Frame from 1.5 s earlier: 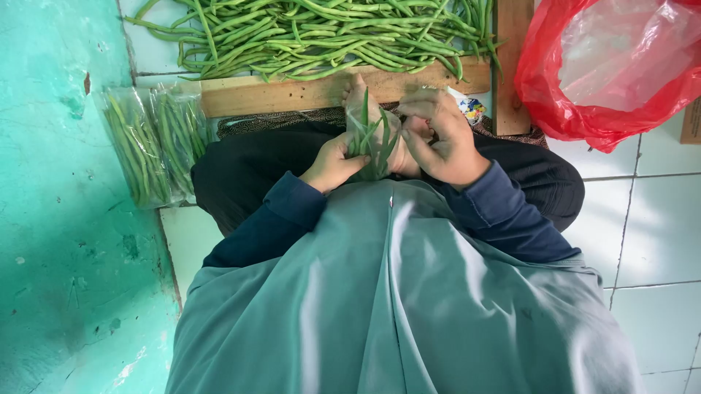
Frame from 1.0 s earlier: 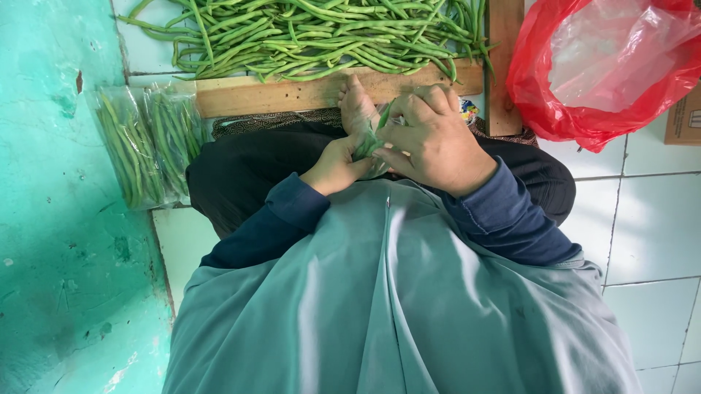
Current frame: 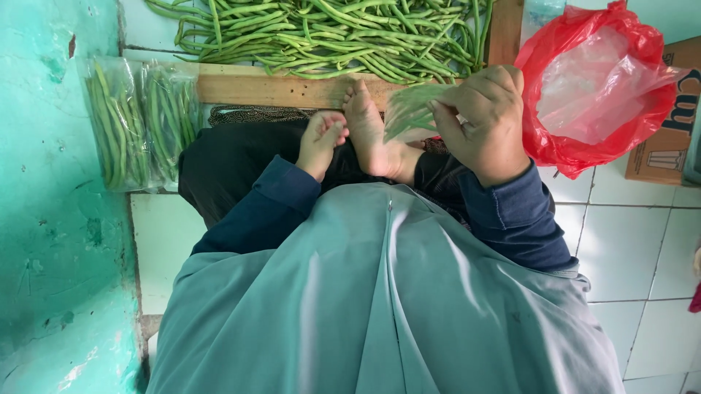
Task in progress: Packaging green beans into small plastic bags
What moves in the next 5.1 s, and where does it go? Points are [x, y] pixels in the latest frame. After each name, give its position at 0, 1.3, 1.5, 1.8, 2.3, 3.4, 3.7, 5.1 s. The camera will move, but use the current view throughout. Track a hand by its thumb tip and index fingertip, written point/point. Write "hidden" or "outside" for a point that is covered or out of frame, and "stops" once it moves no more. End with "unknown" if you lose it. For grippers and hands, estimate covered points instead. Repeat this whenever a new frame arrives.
clear plastic bag of green beans: [422, 109] [320, 100] [321, 100] [323, 102] [325, 103] [327, 111] [332, 113] [312, 95]
left hand: [340, 122]/[341, 119] [309, 101]/[322, 100] [308, 98]/[320, 97] [331, 116]/[329, 108] [334, 111]/[331, 101] [331, 110]/[331, 107] [323, 108]/[334, 107] [293, 92]/[309, 83]
right hand: [435, 96]/[441, 103] [408, 124]/[400, 121] [403, 125]/[400, 120] [390, 142]/[391, 132] [381, 143]/[390, 132] [380, 137]/[385, 123] [382, 131]/[384, 117] [318, 67]/[315, 41]

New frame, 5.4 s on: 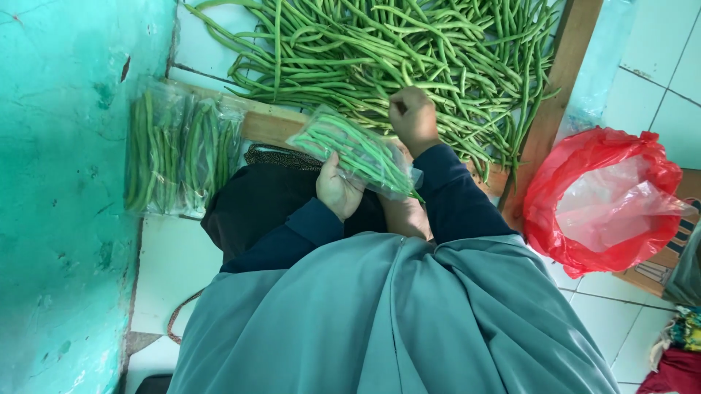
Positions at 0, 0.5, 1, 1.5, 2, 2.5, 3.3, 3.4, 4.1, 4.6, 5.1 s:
clear plastic bag of green beans: [355, 153] [346, 143] [340, 133] [340, 139] [339, 143] [354, 157] [366, 158] [364, 156] [388, 184] [394, 194] [416, 228]
single long green bean: [401, 106] [472, 160] [456, 210] [450, 218] [452, 235] [461, 252] [438, 226] [431, 219] [402, 194] hidden hidden
left hand: [334, 151]/[350, 139] [328, 144]/[339, 150] [316, 137]/[332, 135] [314, 136]/[338, 125] [312, 141]/[335, 128] [325, 154]/[351, 142] [343, 159]/[368, 149] [341, 157]/[362, 146] [384, 182]/[385, 167] [398, 188]/[395, 180] [409, 223]/[403, 222]
right hand: [391, 102]/[390, 99] [491, 182]/[491, 180] [505, 241]/[505, 247] [502, 248]/[504, 260] [511, 272]/[519, 282] [520, 292]/[526, 296] [507, 266]/[515, 265] [502, 262]/[509, 260] [455, 240]/[461, 247] [437, 240]/[444, 238] [457, 246]/[450, 250]

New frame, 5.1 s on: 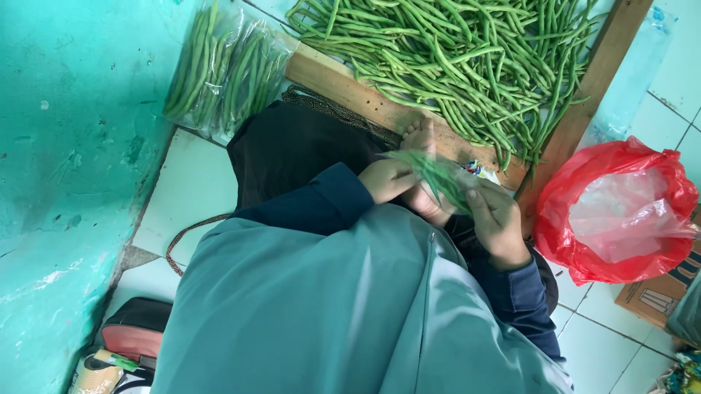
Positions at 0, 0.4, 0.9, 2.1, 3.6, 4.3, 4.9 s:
clear plastic bag of green beans: [432, 177] [417, 179] [419, 185] [461, 222] [475, 202] [500, 213] [487, 210]
left hand: [425, 175]/[419, 178] [432, 209]/[450, 203] [405, 195]/[415, 195] [437, 225]/[424, 217] [457, 205]/[458, 199] [492, 192]/[464, 203] [504, 200]/[466, 211]
right hand: [471, 191]/[462, 198] [451, 196]/[442, 191] [442, 203]/[437, 195] [468, 238]/[477, 237] [491, 194]/[497, 187] [533, 222]/[565, 192] [529, 222]/[561, 187]

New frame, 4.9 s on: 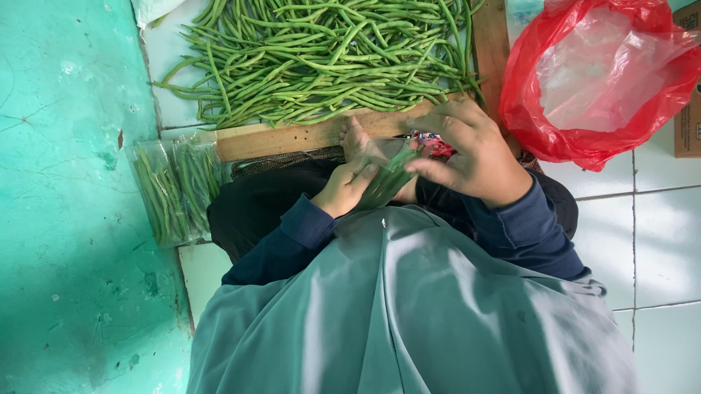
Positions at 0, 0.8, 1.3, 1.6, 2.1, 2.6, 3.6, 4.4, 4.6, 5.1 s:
clear plastic bag of green beans: [388, 175] [394, 162] [402, 143] [404, 167] [427, 151] [452, 137] [455, 111] [444, 108] [446, 116] [447, 129]
left hand: [392, 158]/[376, 186] [392, 148]/[391, 162] [388, 134]/[391, 138] [390, 156]/[395, 154] [410, 138]/[426, 137] [440, 131]/[446, 124] [450, 101]/[456, 101] [447, 111]/[453, 85] [450, 140]/[454, 96] [434, 124]/[440, 99]
right hand: [404, 170]/[410, 123] [407, 149]/[407, 140] [422, 129]/[416, 129] [412, 156]/[409, 155] [446, 133]/[441, 128] [468, 123]/[464, 118] [466, 103]/[466, 99] [454, 103]/[452, 100] [457, 109]/[455, 107] [471, 116]/[472, 109]

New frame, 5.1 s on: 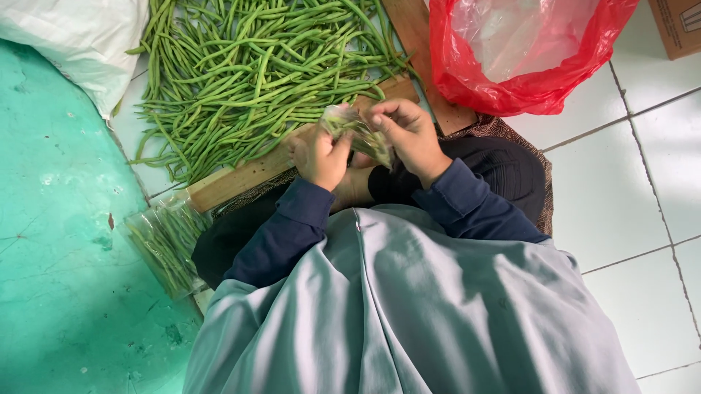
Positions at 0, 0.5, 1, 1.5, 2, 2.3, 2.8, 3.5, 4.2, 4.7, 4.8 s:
clear plastic bag of green beans: [358, 135] [335, 144] [338, 134] [361, 159] [356, 154] [364, 159] [363, 162] [327, 159] [308, 179] [309, 166] [307, 165]
left hand: [345, 133]/[341, 109] [309, 117]/[310, 93] [351, 149]/[338, 126] [371, 175]/[364, 149] [368, 176]/[361, 150] [377, 172]/[370, 149] [371, 169]/[363, 146] [329, 162]/[311, 138] [314, 190]/[298, 170] [312, 166]/[298, 147] [309, 170]/[299, 149]
right hand: [374, 116]/[374, 109] [357, 167]/[357, 156] [358, 157]/[359, 144] [373, 116]/[376, 99] [378, 107]/[373, 101] [355, 149]/[362, 109] [360, 137]/[363, 119] [338, 158]/[339, 126] [319, 182]/[316, 154] [305, 155]/[308, 146] [308, 152]/[307, 146]

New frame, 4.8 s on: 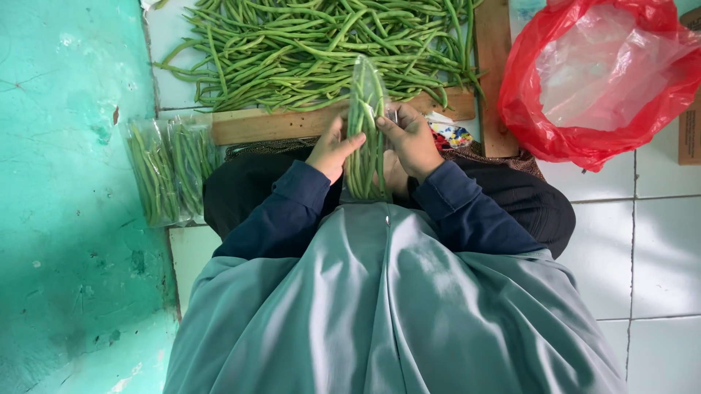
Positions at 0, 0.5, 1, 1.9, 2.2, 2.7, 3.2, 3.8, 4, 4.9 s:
clear plastic bag of green beans: [366, 130] [341, 120] [197, 134] [182, 161] stops
empty clear plastic bag: [622, 66] [622, 66] [622, 66] [622, 66] [622, 66] [622, 66] [622, 66] [643, 78] [632, 72] [696, 45]
left hand: [370, 135]/[364, 112] [333, 172]/[324, 150] [195, 184]/[182, 174] [214, 203]/[192, 192] [248, 181]/[237, 165] [373, 174]/[380, 154] [449, 143]/[461, 129] [548, 113]/[575, 93] [526, 129]/[551, 111] [595, 84]/[585, 55]
right hand: [373, 118]/[375, 111] [353, 95]/[358, 96] [203, 119]/[204, 116] [224, 180]/[225, 173] [278, 174]/[275, 165] [409, 159]/[411, 144] [561, 97]/[566, 92] [593, 92]/[604, 86] [583, 93]/[596, 84] [687, 103]/[663, 75]

